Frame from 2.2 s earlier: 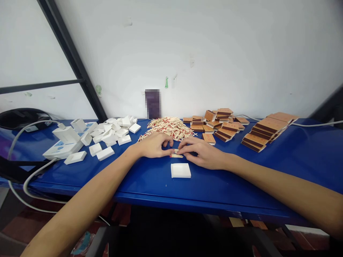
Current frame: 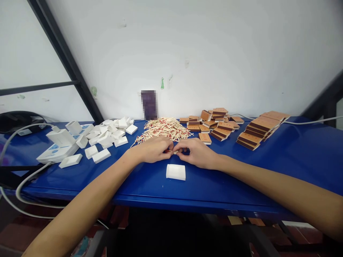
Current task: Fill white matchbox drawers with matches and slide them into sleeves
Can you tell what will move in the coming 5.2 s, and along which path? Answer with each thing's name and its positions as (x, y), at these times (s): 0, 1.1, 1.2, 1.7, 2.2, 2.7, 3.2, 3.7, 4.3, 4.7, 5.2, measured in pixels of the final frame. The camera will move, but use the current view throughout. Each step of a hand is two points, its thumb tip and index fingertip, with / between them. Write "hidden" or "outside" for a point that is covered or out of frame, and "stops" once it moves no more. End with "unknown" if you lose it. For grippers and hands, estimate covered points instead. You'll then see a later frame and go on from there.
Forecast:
white matchbox drawer: (176, 172) (176, 172) (176, 172) (176, 172) (176, 172) (178, 171) (178, 168) (177, 166) stops
small bunch of red-tipped matches: (174, 152) (174, 154) (174, 154) (175, 153) (177, 168) stops
left hand: (170, 154)/(170, 153) (169, 158)/(166, 157) (168, 159)/(165, 158) (168, 158)/(166, 156) (169, 173)/(168, 170) (171, 170)/(171, 172) (170, 163)/(173, 167) (172, 141)/(162, 146) (172, 150)/(161, 155) (172, 160)/(160, 167) (174, 168)/(164, 172)
right hand: (178, 153)/(173, 154) (178, 155)/(173, 156) (178, 156)/(173, 156) (176, 155)/(174, 155) (178, 170)/(176, 171) (179, 171)/(178, 170) (179, 170)/(179, 171) (181, 168)/(180, 171) (182, 165)/(181, 168) (185, 162)/(178, 159) (182, 164)/(174, 162)

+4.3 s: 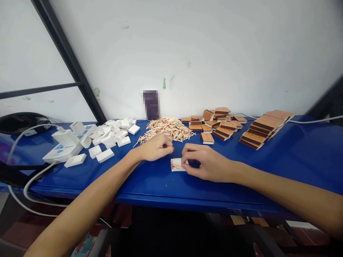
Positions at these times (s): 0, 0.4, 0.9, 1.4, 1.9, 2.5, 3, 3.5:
left hand: (175, 150)/(163, 154) (174, 159)/(162, 166) (176, 167)/(166, 171) (178, 170)/(167, 171) (181, 166)/(165, 163) (183, 172)/(182, 166) (184, 173)/(178, 163) (174, 141)/(171, 146)
right hand: (185, 164)/(184, 168) (187, 161)/(181, 159) (185, 163)/(177, 162) (183, 164)/(175, 162) (183, 156)/(176, 154) (192, 143)/(194, 141) (187, 144)/(185, 136) (187, 149)/(181, 147)

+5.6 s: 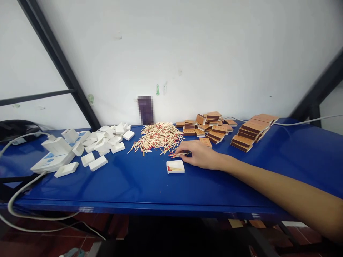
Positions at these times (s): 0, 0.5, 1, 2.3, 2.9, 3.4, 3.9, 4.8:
small bunch of red-tipped matches: (177, 155) (176, 158) (175, 158) (173, 163) stops
right hand: (181, 155)/(175, 157) (178, 159)/(173, 161) (178, 159)/(172, 160) (178, 162)/(177, 164) (180, 156)/(180, 158) (185, 168)/(181, 168) (186, 172)/(178, 176) (183, 163)/(182, 165)

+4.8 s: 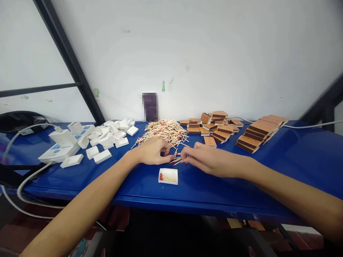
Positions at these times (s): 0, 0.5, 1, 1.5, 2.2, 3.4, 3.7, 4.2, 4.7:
left hand: (173, 158)/(163, 159) (172, 172)/(162, 165) (175, 153)/(178, 152) (173, 154)/(174, 150) (174, 159)/(173, 154) (172, 158)/(169, 160) (174, 160)/(171, 162) (170, 159)/(176, 161) (169, 157)/(171, 161)
right hand: (187, 160)/(185, 163) (191, 160)/(189, 160) (182, 165)/(183, 166) (182, 164)/(177, 165) (182, 164)/(178, 167) (181, 161)/(177, 159) (182, 159)/(177, 160) stops

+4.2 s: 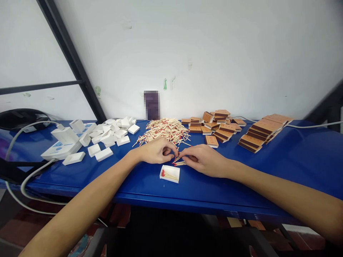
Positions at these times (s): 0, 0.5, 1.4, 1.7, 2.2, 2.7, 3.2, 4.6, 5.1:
left hand: (171, 157)/(177, 160) (170, 155)/(172, 159) (166, 156)/(168, 154) (166, 156)/(168, 154) (165, 158)/(167, 155) (167, 157)/(168, 154) (173, 155)/(171, 155) (172, 154)/(172, 156) (173, 151)/(175, 151)
right hand: (184, 158)/(179, 160) (186, 158)/(178, 160) (190, 153)/(185, 155) (188, 157)/(187, 158) (190, 155)/(187, 155) (189, 158)/(184, 155) (182, 160)/(177, 155) (185, 162)/(178, 163) (185, 160)/(176, 156)

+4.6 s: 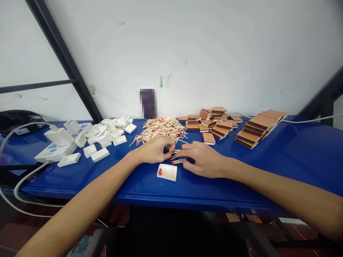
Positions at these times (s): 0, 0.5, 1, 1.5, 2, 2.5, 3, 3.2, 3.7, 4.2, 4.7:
white matchbox drawer: (167, 172) (167, 172) (167, 172) (167, 172) (167, 172) (167, 172) (167, 174) (170, 171) (174, 166) stops
small bunch of red-tipped matches: (177, 159) (177, 160) (176, 155) (178, 152) (177, 151) (174, 150) (172, 167) (172, 165) (174, 164) (174, 164) (174, 168)
left hand: (169, 153)/(169, 155) (170, 150)/(172, 149) (171, 155)/(174, 153) (174, 154)/(173, 153) (173, 153)/(171, 153) (170, 154)/(168, 155) (164, 172)/(162, 170) (165, 175)/(162, 163) (167, 177)/(163, 163) (172, 177)/(164, 163) (176, 167)/(163, 162)
right hand: (183, 160)/(176, 161) (182, 158)/(173, 155) (177, 156)/(174, 156) (177, 154)/(173, 154) (178, 154)/(175, 153) (176, 154)/(171, 153) (172, 170)/(167, 172) (172, 168)/(166, 167) (177, 165)/(172, 166) (181, 158)/(175, 160) (182, 158)/(174, 160)

